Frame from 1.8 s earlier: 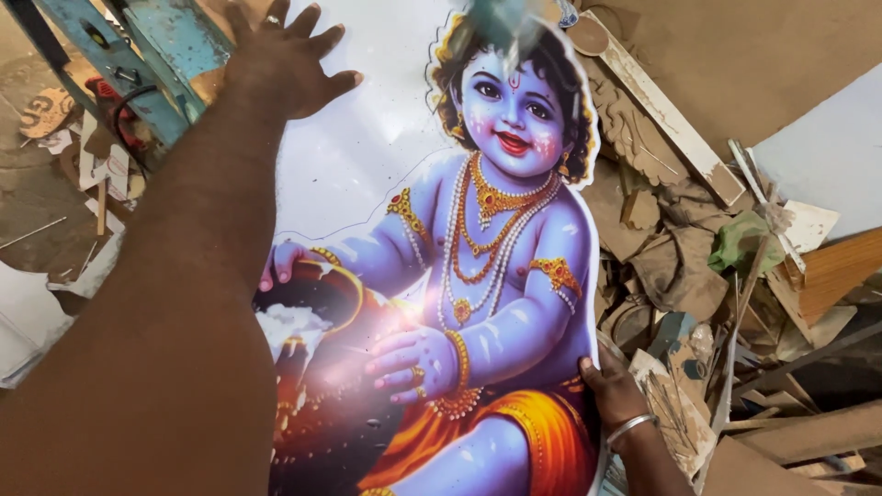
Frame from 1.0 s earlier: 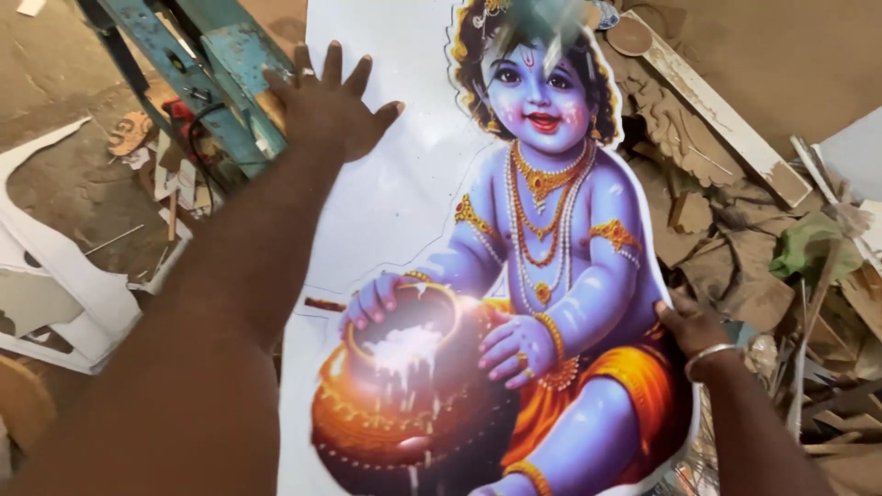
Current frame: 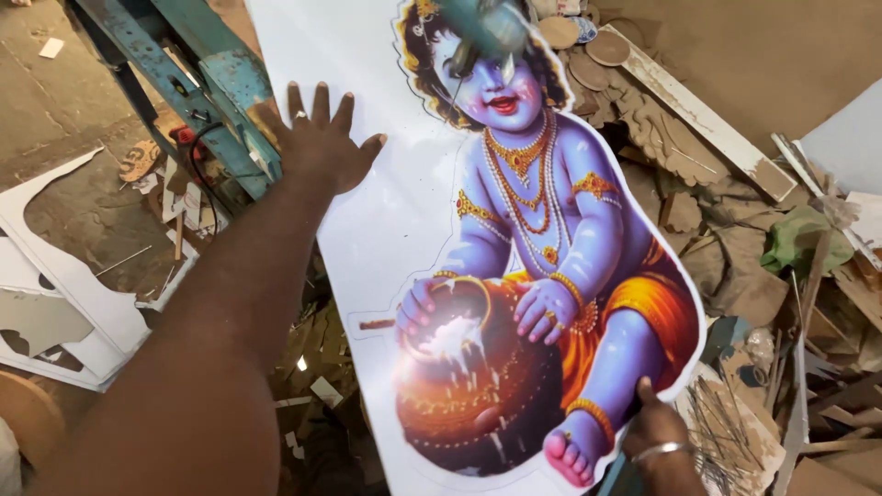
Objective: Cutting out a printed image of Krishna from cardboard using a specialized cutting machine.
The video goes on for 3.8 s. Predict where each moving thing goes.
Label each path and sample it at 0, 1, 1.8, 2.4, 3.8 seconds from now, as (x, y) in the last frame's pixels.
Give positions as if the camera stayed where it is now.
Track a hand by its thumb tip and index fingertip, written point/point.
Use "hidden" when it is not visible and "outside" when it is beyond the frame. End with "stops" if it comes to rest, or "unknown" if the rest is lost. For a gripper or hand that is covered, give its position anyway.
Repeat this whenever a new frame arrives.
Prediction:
white board printed with baby Krishna: (478, 223) (480, 205) (476, 230) (453, 231) (413, 241)
left hand: (380, 140)/(349, 94) (392, 165)/(359, 118) (383, 155)/(358, 104) (371, 126)/(351, 92) (389, 128)/(370, 84)
right hand: (641, 379)/(619, 377) (658, 311)/(648, 310) (646, 383)/(626, 377) (589, 440)/(571, 431) unknown

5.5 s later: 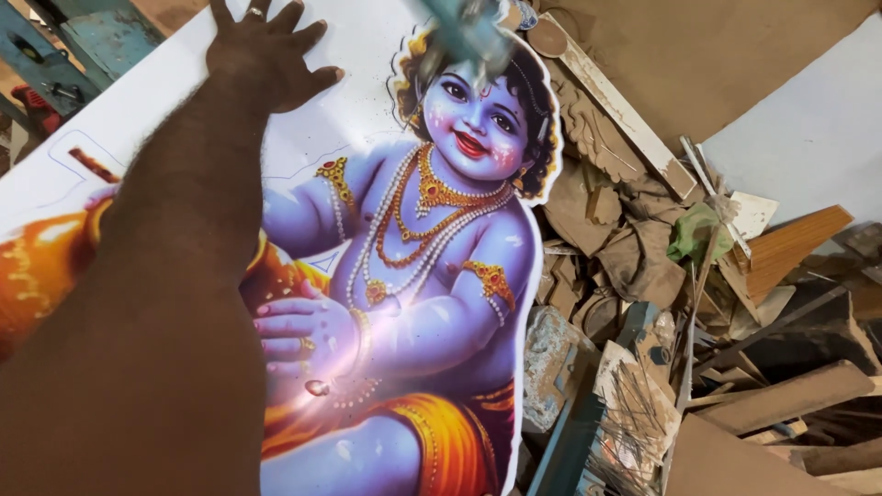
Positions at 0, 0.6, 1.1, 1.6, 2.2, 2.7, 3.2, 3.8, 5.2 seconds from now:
white board printed with baby Krishna: (345, 207) (368, 196) (402, 172) (417, 157) (406, 127) (397, 115) (445, 96) (448, 118) (448, 113)
left hand: (337, 70)/(319, 18) (337, 66)/(310, 12) (324, 80)/(274, 21) (341, 136)/(271, 123) (385, 159)/(341, 151) (339, 75)/(317, 20) (384, 109)/(346, 58) (405, 120)/(355, 69) (386, 102)/(318, 19)

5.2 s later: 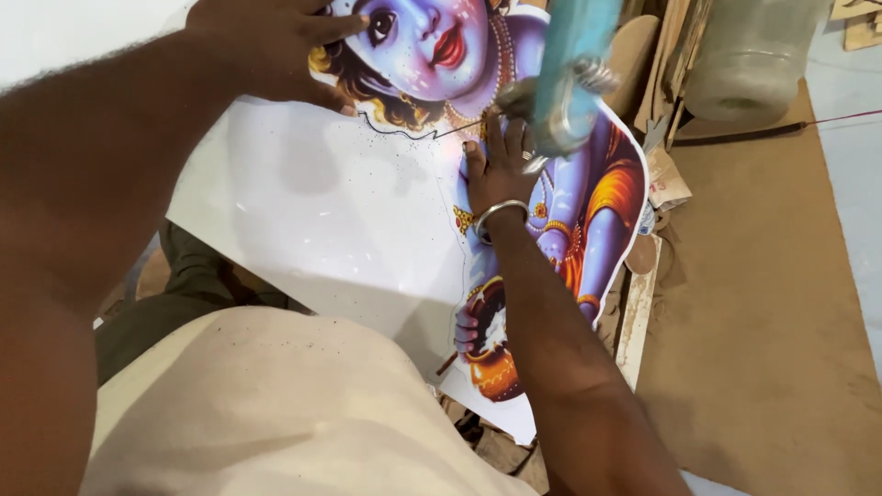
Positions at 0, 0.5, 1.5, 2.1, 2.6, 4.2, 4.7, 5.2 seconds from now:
white board printed with baby Krishna: (420, 193) (417, 189) (417, 173) (418, 175) (417, 166) (423, 175) (425, 178) (426, 166)
left hand: (348, 121)/(355, 17) (346, 117)/(351, 13) (264, 138)/(222, 70) (280, 166)/(262, 119) (277, 140)/(260, 91) (266, 87)/(256, 36) unknown
right hand: (466, 148)/(489, 125) (469, 142)/(493, 112) (465, 139)/(487, 112) (466, 132)/(494, 113) (471, 127)/(494, 101) (466, 127)/(495, 129) (465, 126)/(494, 106) (468, 117)/(494, 92)

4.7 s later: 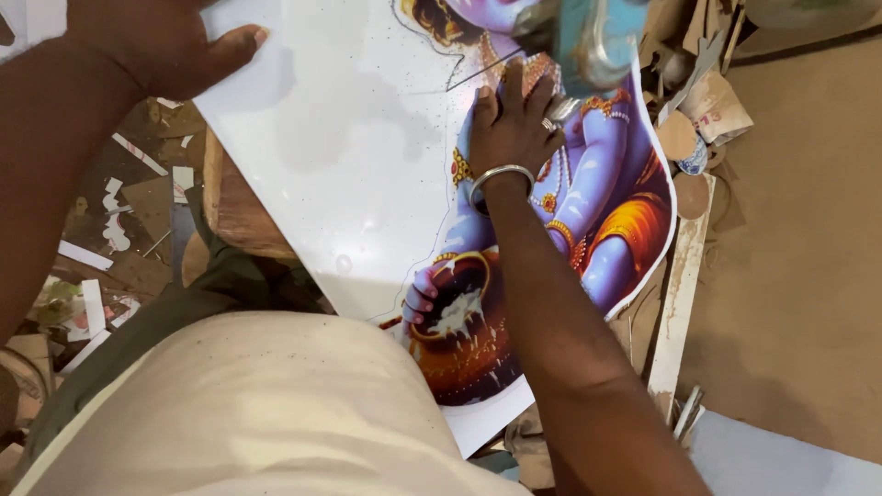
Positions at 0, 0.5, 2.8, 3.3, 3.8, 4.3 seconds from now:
white board printed with baby Krishna: (441, 154) (442, 142) (449, 132) (447, 127) (452, 135) (454, 142)
right hand: (483, 93)/(516, 66) (486, 83)/(515, 50) (488, 72)/(513, 36) (490, 67)/(516, 39) (491, 76)/(509, 71) (498, 86)/(502, 82)

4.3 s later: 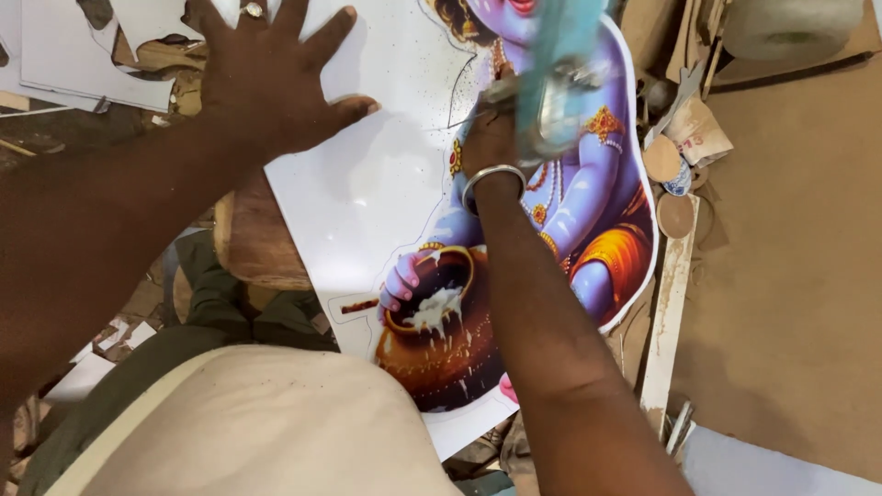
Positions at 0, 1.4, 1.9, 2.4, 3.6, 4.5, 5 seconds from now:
white board printed with baby Krishna: (448, 154) (452, 153) (451, 150) (453, 147) (459, 144) (459, 138) (462, 134)
right hand: (492, 103)/(496, 99) (497, 84)/(519, 55) (498, 79)/(521, 48) (502, 73)/(534, 56) (486, 122)/(502, 76) (481, 121)/(497, 79) (479, 112)/(497, 69)

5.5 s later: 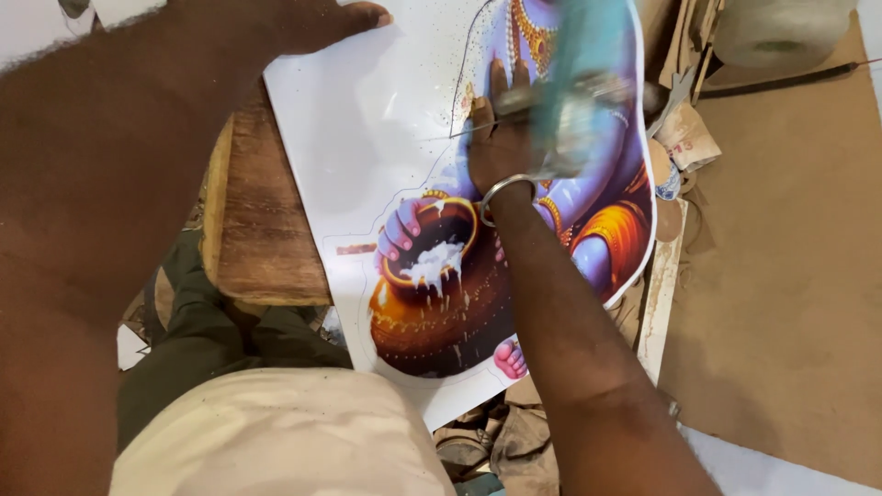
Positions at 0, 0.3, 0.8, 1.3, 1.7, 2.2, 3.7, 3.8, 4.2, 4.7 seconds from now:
white board printed with baby Krishna: (455, 131) (457, 132) (455, 132) (433, 121) (425, 108) (420, 122) (432, 115) (430, 116) (432, 111) (432, 110)
left hand: (370, 18)/(318, 7) (376, 25)/(316, 14) (372, 51)/(307, 13) (353, 95)/(325, 2) (356, 139)/(338, 59) (350, 128)/(331, 43) unknown
right hand: (479, 103)/(498, 63) (490, 100)/(508, 63) (477, 104)/(497, 68) (464, 104)/(472, 57) (460, 93)/(462, 47) (458, 94)/(462, 47) (462, 74)/(479, 34) (462, 73)/(479, 33) (461, 73)/(478, 30) (470, 83)/(483, 47)

